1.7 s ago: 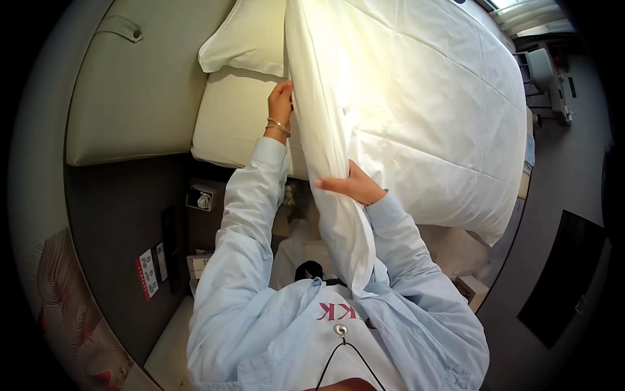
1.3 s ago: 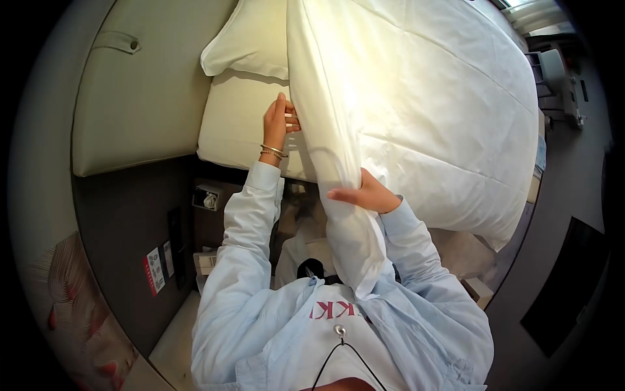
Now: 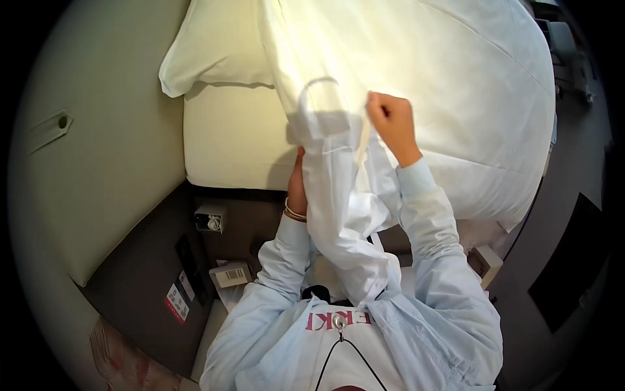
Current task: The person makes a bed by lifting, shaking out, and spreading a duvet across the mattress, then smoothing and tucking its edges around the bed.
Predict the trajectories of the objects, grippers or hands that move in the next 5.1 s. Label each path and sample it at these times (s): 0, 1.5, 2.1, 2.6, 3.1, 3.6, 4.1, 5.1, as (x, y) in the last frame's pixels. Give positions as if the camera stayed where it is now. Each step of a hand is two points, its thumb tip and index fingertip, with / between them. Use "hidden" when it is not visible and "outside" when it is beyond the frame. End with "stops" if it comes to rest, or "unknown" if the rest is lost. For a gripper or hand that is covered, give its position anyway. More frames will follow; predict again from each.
white duvet: (420, 103) (413, 78) (406, 75) (394, 58) (388, 38) (404, 21) (400, 14) (423, 23)
left hand: (300, 150)/(323, 144) (357, 105)/(361, 103) (315, 109)/(319, 110) (312, 84)/(316, 83) (311, 74)/(337, 93) (313, 78)/(341, 84) (335, 72)/(361, 85) (376, 215)/(370, 161)
right hand: (374, 99)/(382, 117) (388, 113)/(380, 104) (409, 122)/(415, 109) (365, 127)/(356, 111) (361, 104)/(357, 117) outside (349, 10)/(348, 16) (350, 23)/(355, 27)

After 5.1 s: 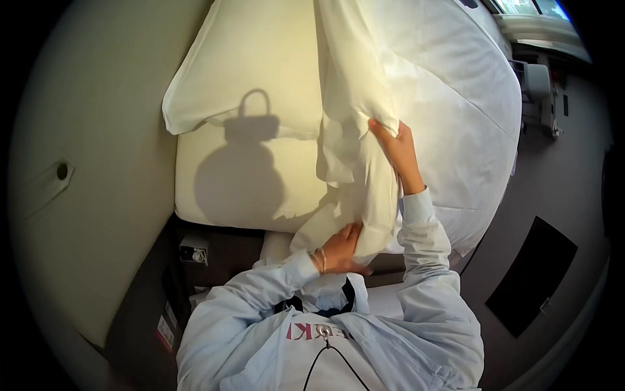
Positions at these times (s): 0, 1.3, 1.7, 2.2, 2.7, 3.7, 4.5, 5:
white duvet: (430, 127) (417, 234) (415, 217) (403, 210) (270, 303) (358, 152) (442, 103) (442, 103)
left hand: (365, 267)/(362, 225) (288, 307)/(280, 305) (300, 314)/(293, 312) (293, 311)/(288, 307) (237, 334)/(227, 332) (176, 249)/(169, 253) (356, 300)/(359, 283) (461, 317)/(462, 318)
right hand: (375, 122)/(374, 120) (322, 260)/(303, 269) (307, 255)/(286, 265) (296, 248)/(279, 252) (263, 331)/(281, 333) (338, 228)/(335, 221) (404, 333)/(409, 330) (425, 347)/(428, 345)

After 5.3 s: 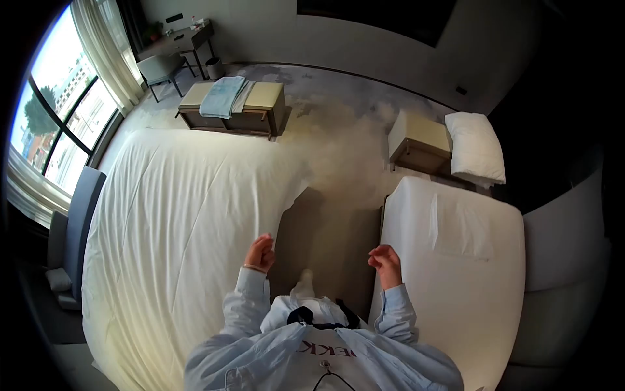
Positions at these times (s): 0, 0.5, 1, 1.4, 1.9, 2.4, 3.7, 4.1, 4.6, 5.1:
left hand: (269, 238)/(266, 240) (298, 118)/(298, 116) (249, 77)/(248, 77) (276, 25)/(276, 24) (236, 26)/(236, 26) (199, 19)/(199, 18) (116, 84)/(116, 83) (103, 101)/(103, 100) (59, 168)/(59, 167) (52, 218)/(52, 217)
right hand: (378, 256)/(380, 250) (402, 125)/(403, 122) (343, 45)/(342, 43) (337, 31)/(337, 30) (278, 4)/(276, 4) (228, 9)/(227, 9) (120, 74)/(119, 75) (84, 109)/(84, 109) (63, 157)/(62, 157) (42, 219)/(44, 217)

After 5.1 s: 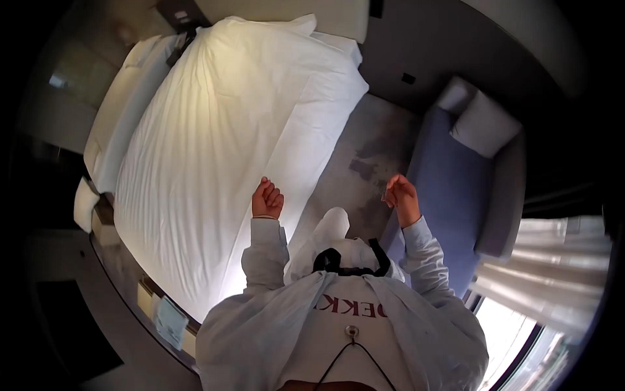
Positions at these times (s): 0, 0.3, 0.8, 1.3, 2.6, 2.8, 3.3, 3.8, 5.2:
white duvet: (225, 147) (225, 147) (225, 147) (269, 117) (278, 44) (286, 45) (277, 60) (277, 65) (262, 167)
left hand: (268, 181)/(265, 183) (292, 99)/(288, 99) (300, 67)/(298, 66) (322, 136)/(326, 137) (302, 100)/(294, 112) (342, 114)/(339, 122) (347, 70)/(341, 77) (354, 35)/(348, 39) (304, 183)/(290, 190)
right hand: (401, 185)/(392, 194) (367, 121)/(365, 121) (340, 51)/(338, 50) (329, 63)/(326, 58) outside outside (356, 29)/(356, 30) (347, 34)/(349, 41) (341, 114)/(340, 115)

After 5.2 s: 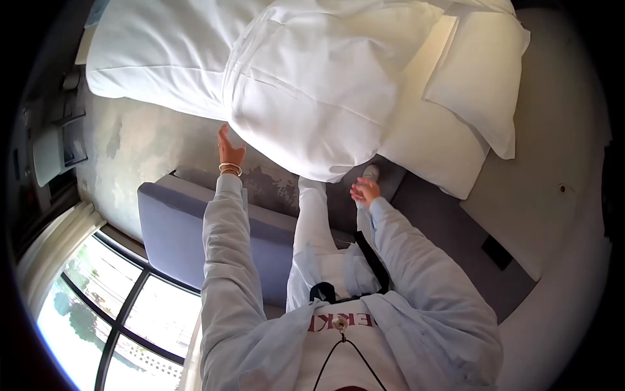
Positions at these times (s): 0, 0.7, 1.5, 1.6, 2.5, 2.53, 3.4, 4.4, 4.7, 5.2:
white duvet: (264, 68) (281, 94) (281, 133) (278, 146) outside stops
left hand: (242, 141)/(227, 124) (230, 153)/(226, 142) (233, 209)/(224, 199) (230, 212)/(221, 202) (226, 239)/(228, 235) (221, 242)/(223, 237) (66, 217)/(67, 216) unknown
right hand: (356, 185)/(357, 180) (353, 183)/(346, 176) (319, 247)/(322, 242) (321, 245)/(323, 242) (362, 241)/(367, 231) (357, 246)/(362, 235) unknown

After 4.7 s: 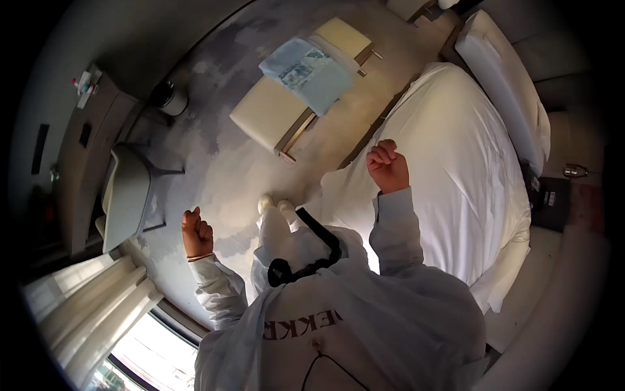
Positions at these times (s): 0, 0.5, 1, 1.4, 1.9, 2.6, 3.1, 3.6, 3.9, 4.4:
left hand: (196, 211)/(190, 226) (318, 84)/(302, 88) (379, 33)/(371, 32) outside (471, 3)/outside (509, 36)/(506, 33) (538, 102)/(537, 98) (546, 145)/(546, 141) (546, 194)/(546, 193) (528, 222)/(525, 222)
right hand: (393, 146)/(398, 147) (461, 173)/(464, 178) (472, 69)/(476, 69) (482, 48)/(484, 47) (504, 51)/(506, 48) (528, 94)/(530, 95) (538, 136)/(538, 135) (541, 171)/(542, 172) (545, 199)/(546, 200) (539, 216)/(536, 217)

